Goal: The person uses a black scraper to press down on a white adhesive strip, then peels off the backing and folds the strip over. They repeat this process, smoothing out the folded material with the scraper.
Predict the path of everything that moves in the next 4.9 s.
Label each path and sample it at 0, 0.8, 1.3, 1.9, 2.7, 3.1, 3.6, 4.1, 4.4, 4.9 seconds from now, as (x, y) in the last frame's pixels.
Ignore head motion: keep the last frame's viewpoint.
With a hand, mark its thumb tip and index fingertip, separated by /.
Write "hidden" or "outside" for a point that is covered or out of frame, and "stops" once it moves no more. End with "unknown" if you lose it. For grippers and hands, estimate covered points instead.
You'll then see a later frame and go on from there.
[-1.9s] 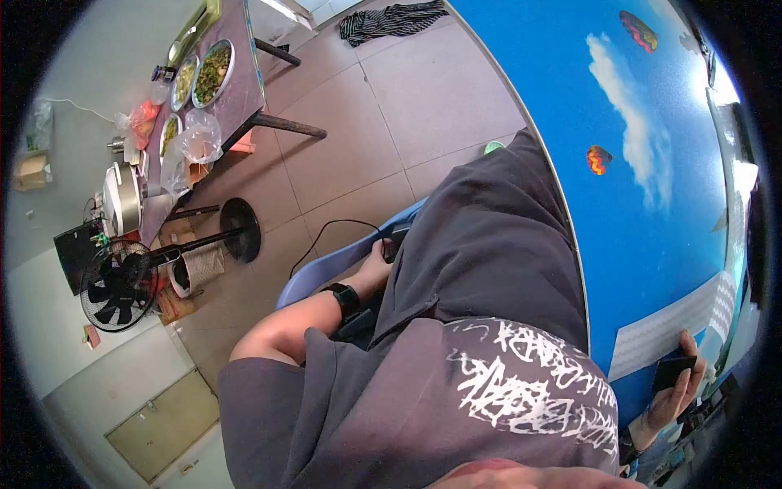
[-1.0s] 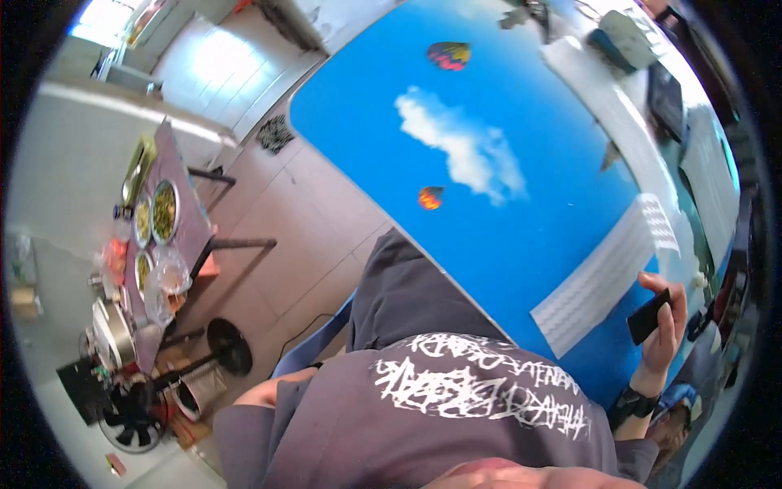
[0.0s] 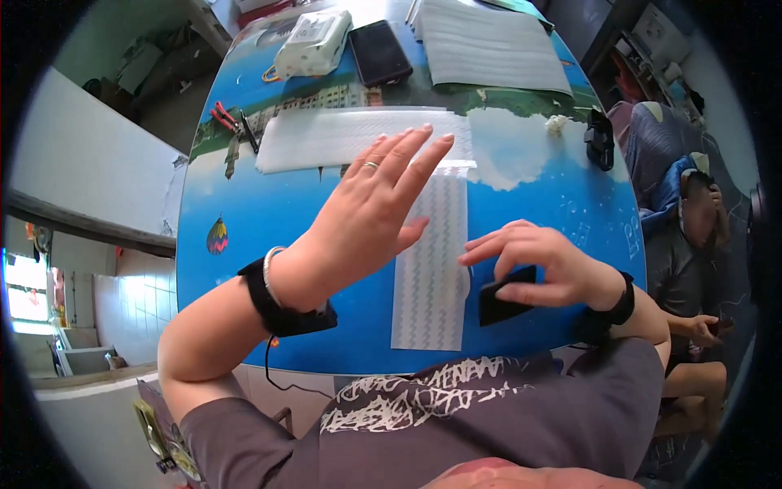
black square scraper: (505, 297) (531, 217) (521, 186) (458, 182) (452, 179) (438, 191) (432, 194) (426, 198) (433, 195) (434, 193)
white patterned adhesive strip: (433, 257) (439, 275) (445, 284) stops
left hand: (420, 212)/(445, 144) (443, 288)/(457, 224) (451, 294)/(463, 229) (448, 307)/(466, 237) (434, 290)/(463, 241) (437, 287)/(462, 241) (442, 288)/(463, 241) (439, 295)/(464, 247) stops
right hand: (501, 291)/(503, 280) (545, 211)/(537, 205) (531, 190)/(523, 167) (469, 183)/(448, 154) (462, 192)/(437, 160) (458, 202)/(430, 176) (456, 206)/(423, 189) (456, 211)/(423, 201) (456, 205)/(428, 186) (459, 202)/(430, 180)

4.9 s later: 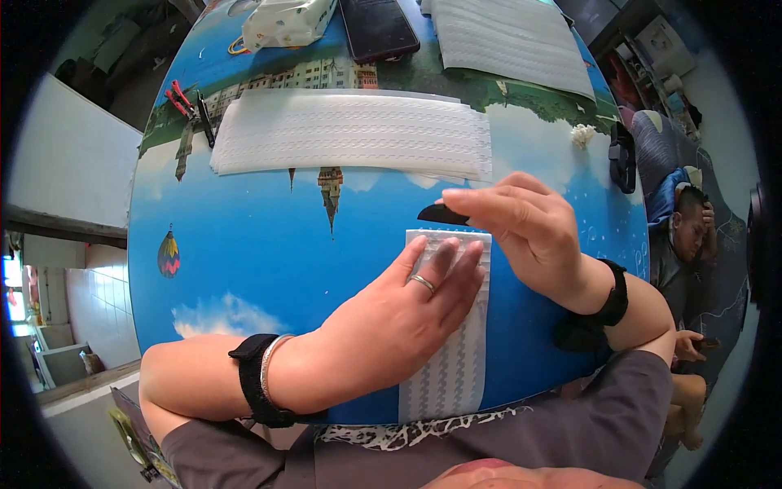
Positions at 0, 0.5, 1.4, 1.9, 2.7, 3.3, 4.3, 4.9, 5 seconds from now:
black square scraper: (444, 214) (425, 225) (440, 228) (472, 206) (434, 221) (450, 221) (492, 162) stops
left hand: (436, 328)/(468, 276) (440, 328)/(469, 278) (431, 324)/(466, 271) (432, 324)/(468, 270) (444, 334)/(481, 270) (441, 335)/(478, 273) (439, 334)/(489, 252) (432, 340)/(471, 288) (433, 342)/(468, 287)
right hand: (473, 225)/(442, 199) (465, 239)/(431, 225) (475, 234)/(443, 215) (479, 214)/(459, 186) (473, 225)/(432, 208) (479, 222)/(446, 207) (498, 169)/(487, 109) stops

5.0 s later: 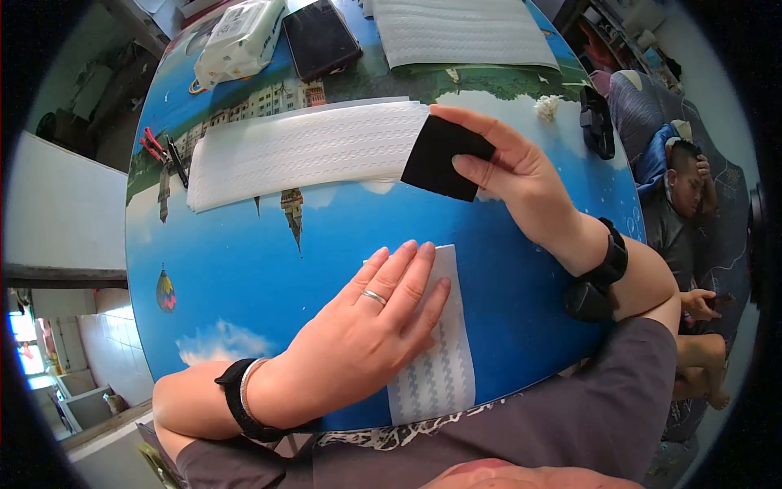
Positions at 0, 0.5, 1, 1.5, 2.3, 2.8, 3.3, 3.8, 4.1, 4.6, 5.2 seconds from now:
black square scraper: (445, 159) (444, 160) (439, 176) (416, 225) (392, 230) (403, 225) (403, 208) (383, 234) (388, 228) (392, 232) (400, 228)
left hand: (419, 342)/(444, 284) (411, 343)/(445, 297) (426, 353)/(454, 290) (428, 353)/(451, 281) (436, 343)/(451, 273) (439, 343)/(452, 274) (437, 343)/(451, 276) (438, 343)/(450, 275) (437, 344)/(451, 275) stops
right hand: (453, 164)/(431, 104) (455, 171)/(428, 115) (452, 185)/(425, 131) (440, 232)/(402, 208) (432, 237)/(395, 223) (433, 233)/(397, 215) (435, 228)/(394, 211) (429, 241)/(386, 230) (431, 229)/(393, 214) (433, 230)/(392, 217) (444, 219)/(404, 205)

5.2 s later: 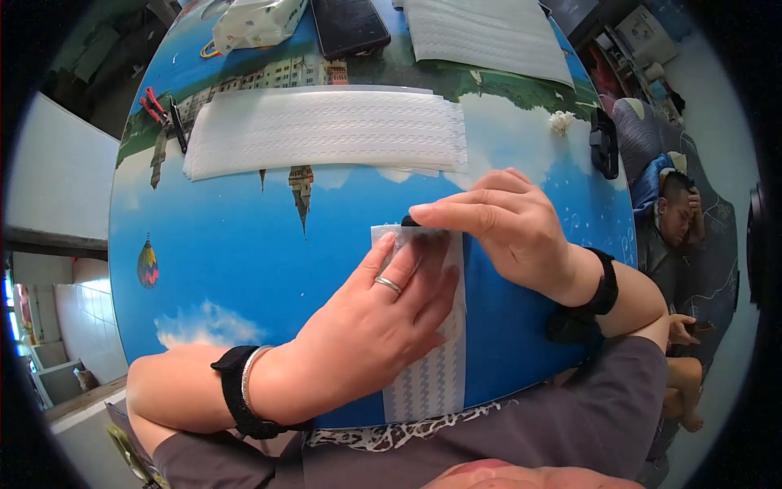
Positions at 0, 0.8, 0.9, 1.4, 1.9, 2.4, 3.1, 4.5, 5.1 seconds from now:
black square scraper: (413, 221) (440, 191) (407, 212) (397, 220) (460, 162) (461, 155) (460, 158) (446, 200) (431, 214)
left hand: (428, 342)/(450, 273) (431, 340)/(454, 268) (436, 341)/(459, 268) (438, 342)/(462, 267) (427, 340)/(455, 260) (434, 334)/(463, 241) (421, 347)/(455, 277) stops
right hand: (456, 217)/(422, 197) (457, 200)/(428, 171) (450, 209)/(417, 188) (443, 222)/(407, 209) (469, 174)/(455, 118) (469, 166)/(455, 103) (467, 170)/(453, 110) (459, 209)/(438, 163) (451, 226)/(424, 197)

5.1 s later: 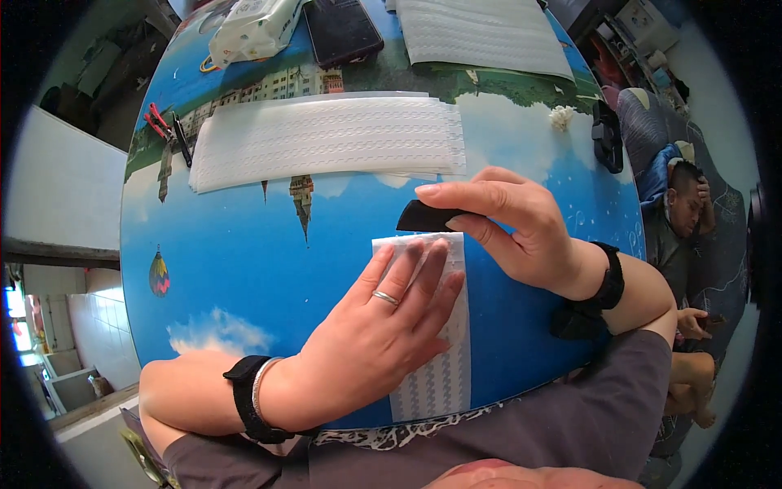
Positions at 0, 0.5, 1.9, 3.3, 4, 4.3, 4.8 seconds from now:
black square scraper: (429, 218) (417, 224) (395, 228) (424, 219) (445, 188) (418, 214) (451, 177)
left hand: (429, 350)/(455, 277) (434, 344)/(457, 273) (440, 343)/(464, 268) (431, 342)/(457, 267) (434, 340)/(460, 266) (439, 341)/(464, 266) (433, 337)/(457, 258)
right hand: (451, 228)/(420, 201) (448, 233)/(417, 214) (443, 232)/(403, 218) (453, 219)/(420, 205) (453, 201)/(430, 173) (445, 222)/(410, 208) (461, 190)/(439, 138)

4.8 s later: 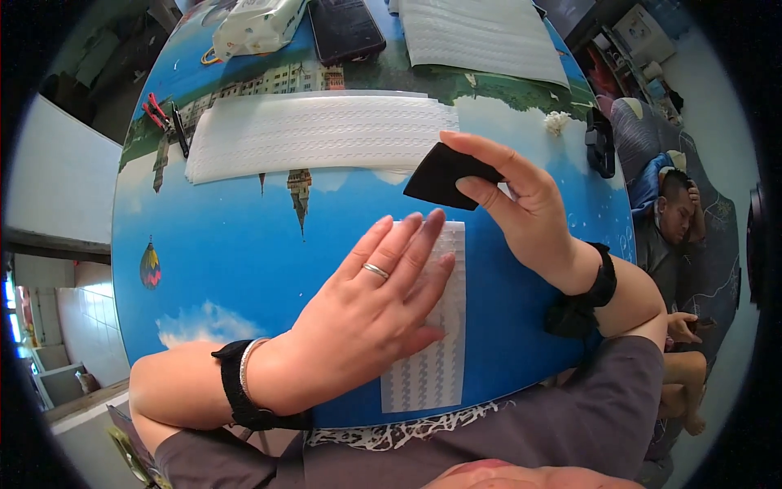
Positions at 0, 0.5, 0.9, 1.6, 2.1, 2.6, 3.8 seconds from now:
black square scraper: (448, 176) (456, 158) (456, 159) (455, 163) (454, 166) (453, 162) (433, 200)
white patterned adhesive strip: (424, 318) (423, 319) (419, 330) (407, 341) (403, 344) (417, 324) (425, 329)
left hand: (425, 336)/(452, 257) (431, 337)/(463, 245) (418, 351)/(461, 270) (407, 364)/(444, 285) (397, 376)/(433, 303) (412, 358)/(445, 269) (421, 364)/(448, 283)
right hand: (457, 189)/(437, 137) (463, 172)/(449, 112) (464, 171)/(447, 112) (463, 175)/(446, 118) (463, 177)/(443, 121) (461, 174)/(443, 121) (446, 220)/(413, 192)

